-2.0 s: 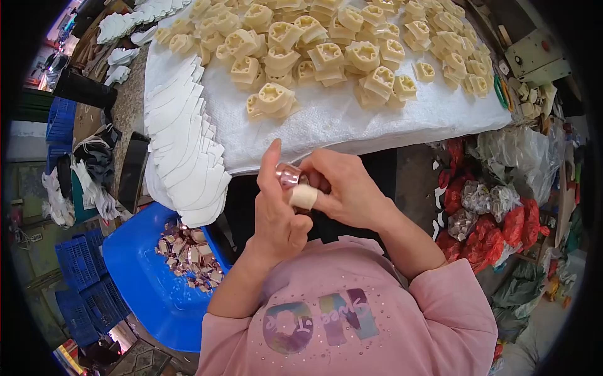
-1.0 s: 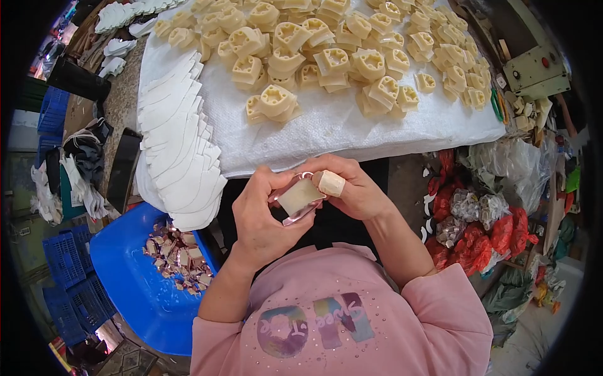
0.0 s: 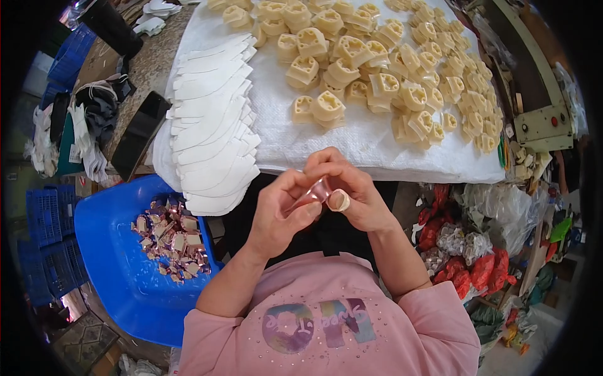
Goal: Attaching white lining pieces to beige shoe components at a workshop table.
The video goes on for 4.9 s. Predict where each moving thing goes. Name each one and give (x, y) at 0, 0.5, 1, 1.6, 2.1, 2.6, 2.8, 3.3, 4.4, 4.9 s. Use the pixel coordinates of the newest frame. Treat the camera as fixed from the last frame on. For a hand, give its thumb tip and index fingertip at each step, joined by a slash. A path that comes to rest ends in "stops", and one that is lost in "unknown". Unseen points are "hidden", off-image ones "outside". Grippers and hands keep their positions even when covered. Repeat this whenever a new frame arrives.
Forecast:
shoe heel covered in metallic pink: (313, 194) (252, 200) hidden hidden hidden hidden hidden hidden hidden hidden
curved white lining strip with metallic pink face: hidden hidden hidden hidden hidden (247, 172) (269, 164) (287, 123) (362, 151) (315, 137)
beige plastic shoe heel: (328, 105) (328, 105) (328, 105) (328, 105) (328, 105) (328, 105) (328, 105) hidden (366, 127) (380, 148)
left hand: (317, 204)/(318, 184) (246, 211)/(239, 202) (163, 201)/(156, 188) (251, 160)/(250, 131) (253, 162)/(245, 134) (280, 186)/(267, 141) (261, 163)/(284, 151) (275, 123)/(298, 105) (352, 160)/(361, 136) (313, 137)/(326, 125)
right hand: (327, 200)/(308, 176) (263, 193)/(266, 177) (257, 106)/(243, 92) (248, 95)/(245, 90) (239, 114)/(222, 107) (298, 140)/(307, 120) (321, 151)/(328, 134) (334, 126)/(328, 104) (372, 153)/(369, 131) (382, 160)/(389, 137)

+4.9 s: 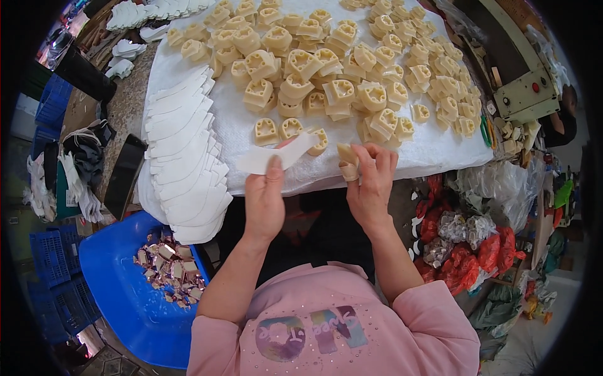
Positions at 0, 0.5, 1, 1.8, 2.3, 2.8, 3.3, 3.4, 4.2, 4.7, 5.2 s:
curved white lining strip with metallic pink face: (278, 157) (255, 194) (251, 201) (269, 196) (278, 205) (286, 210) (296, 187) (303, 193) (296, 202) (300, 198) (290, 186)
beige plastic shoe heel: (347, 155) (292, 200) (286, 209) (281, 193) (291, 200) (291, 212) (279, 205) (292, 213) (294, 212) (293, 208) (294, 204)
left hand: (274, 158)/(288, 143) (254, 195)/(273, 176) (256, 207)/(278, 186) (264, 203)/(265, 191) (276, 207)/(275, 193) (287, 208)/(283, 209) (274, 215)/(272, 215) (283, 223)/(279, 221) (283, 217)/(284, 220) (288, 210)/(279, 196) (286, 200)/(281, 195)
right hand: (353, 166)/(355, 143) (299, 202)/(305, 184) (296, 203)/(292, 196) (302, 206)/(295, 200) (296, 207)/(293, 201) (297, 219)/(290, 209) (311, 201)/(306, 193) (320, 195)/(311, 188) (307, 203)/(299, 194) (296, 187)/(289, 170) (301, 197)/(298, 187)

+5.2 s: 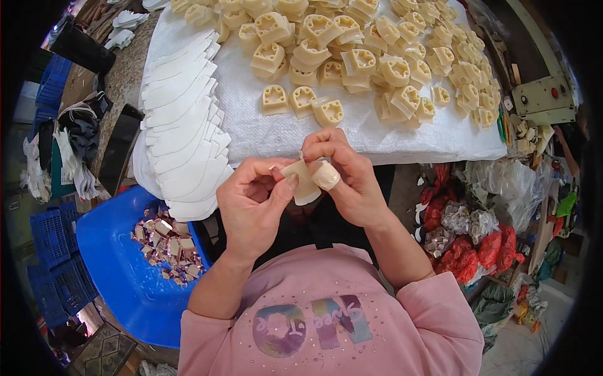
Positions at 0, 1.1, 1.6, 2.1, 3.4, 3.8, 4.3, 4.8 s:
curved white lining strip with metallic pink face: (298, 162) (287, 170) (295, 185) (286, 173) (311, 168) (309, 164) (298, 157) (279, 174)
beige plastic shoe heel: (301, 182) (293, 187) (301, 192) (296, 181) (308, 186) (305, 183) (294, 176) (277, 180)
left hand: (293, 178)/(287, 171) (289, 187)/(286, 146) (294, 197)/(292, 150) (299, 184)/(281, 140) (320, 198)/(301, 172) (315, 184)/(294, 174) (308, 182)/(283, 168) (290, 186)/(275, 179)
right hand: (310, 175)/(308, 163) (301, 187)/(300, 162) (291, 192)/(285, 189) (312, 191)/(289, 159) (321, 160)/(315, 169) (321, 158)/(300, 160) (317, 158)/(299, 152) (286, 184)/(287, 167)

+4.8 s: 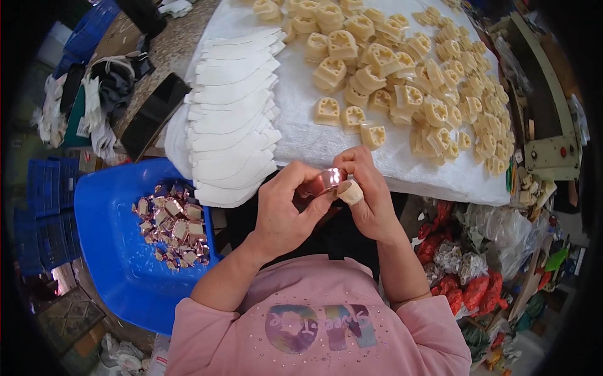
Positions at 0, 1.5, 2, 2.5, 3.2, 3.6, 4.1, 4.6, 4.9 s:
curved white lining strip with metallic pink face: hidden (230, 124) (279, 164) (303, 154) (317, 165) (316, 171) (319, 168) (326, 178) (327, 176)
beige plastic shoe heel: (373, 136) (373, 136) (374, 141) (374, 145) (355, 190) (350, 192) (346, 180) (338, 177) (338, 176)
left hand: (334, 192)/(319, 183) (266, 162)/(265, 140) (290, 197)/(292, 141) (300, 157)/(312, 139) (305, 165)/(328, 155) (316, 177)/(339, 165) (315, 169)/(330, 158) (323, 182)/(326, 170) (322, 187)/(327, 170)
right hand: (333, 189)/(334, 174) (268, 134)/(266, 124) (345, 150)/(346, 142) (372, 157)/(371, 135) (356, 191)/(371, 175) (356, 192)/(369, 182) (352, 187)/(362, 178) (348, 195)/(349, 197) (346, 188)/(349, 185)

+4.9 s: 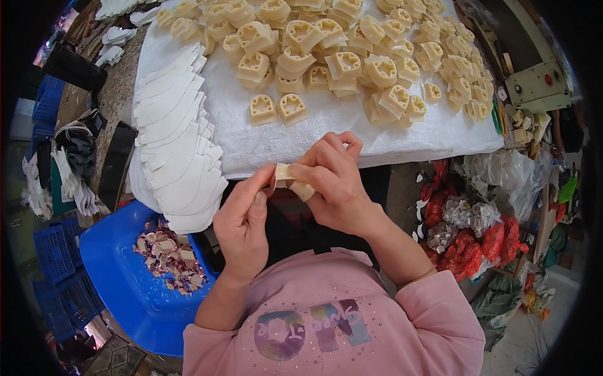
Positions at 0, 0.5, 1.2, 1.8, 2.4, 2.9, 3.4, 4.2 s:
curved white lining strip with metallic pink face: (273, 179) (285, 196) (301, 169) (299, 180) (302, 190) (291, 180) (293, 186) (279, 183)
beige plastic shoe heel: (285, 175) (290, 198) (279, 193) (295, 187) (297, 202) (299, 192) (304, 195) (287, 198)
left hand: (269, 192)/(271, 172) (297, 198)/(283, 194) (277, 201)/(275, 203) (293, 202)/(293, 196) (294, 208)/(289, 215) (292, 192)/(288, 181) (301, 193)/(293, 185) (278, 197)/(280, 157)
right hand: (301, 184)/(298, 181) (303, 209)/(292, 206) (313, 194)/(312, 179) (316, 189)/(299, 179) (303, 203)/(292, 174) (303, 185)/(298, 175) (303, 189)/(310, 181) (292, 201)/(288, 177)

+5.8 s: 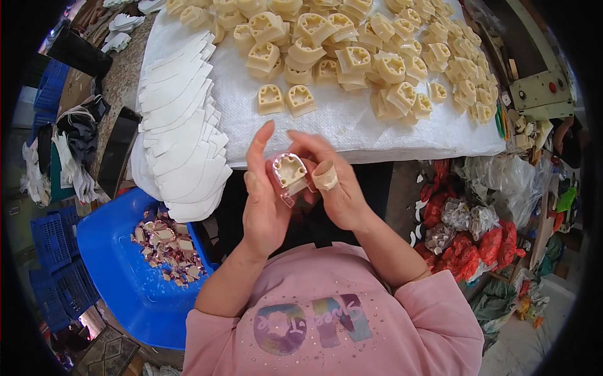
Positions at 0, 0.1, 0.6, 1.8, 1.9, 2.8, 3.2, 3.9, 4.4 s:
curved white lining strip with metallic pink face: (276, 174) (278, 170) (293, 172) (290, 152) (290, 150) (142, 233) hidden hidden hidden
beige plastic shoe heel: (290, 173) (290, 173) (301, 185) (288, 172) (285, 170) (144, 232) hidden hidden hidden
curved white lining strip: hidden hidden hidden hidden hidden hidden hidden (188, 146) (244, 145)
left hand: (250, 172)/(273, 128) (294, 198)/(269, 127) (302, 196)/(295, 164) (307, 172)/(275, 159) (306, 172)/(273, 157) (148, 234)/(127, 228) (193, 167)/(173, 139) (197, 157)/(170, 127) (225, 147)/(253, 129)
right hand: (305, 170)/(292, 144) (298, 174)/(300, 141) (312, 157)/(306, 165) (303, 165)/(292, 144) (304, 163)/(293, 142) (372, 337)/(343, 326) (219, 114)/(215, 104) (244, 115)/(261, 73) (326, 116)/(305, 95)

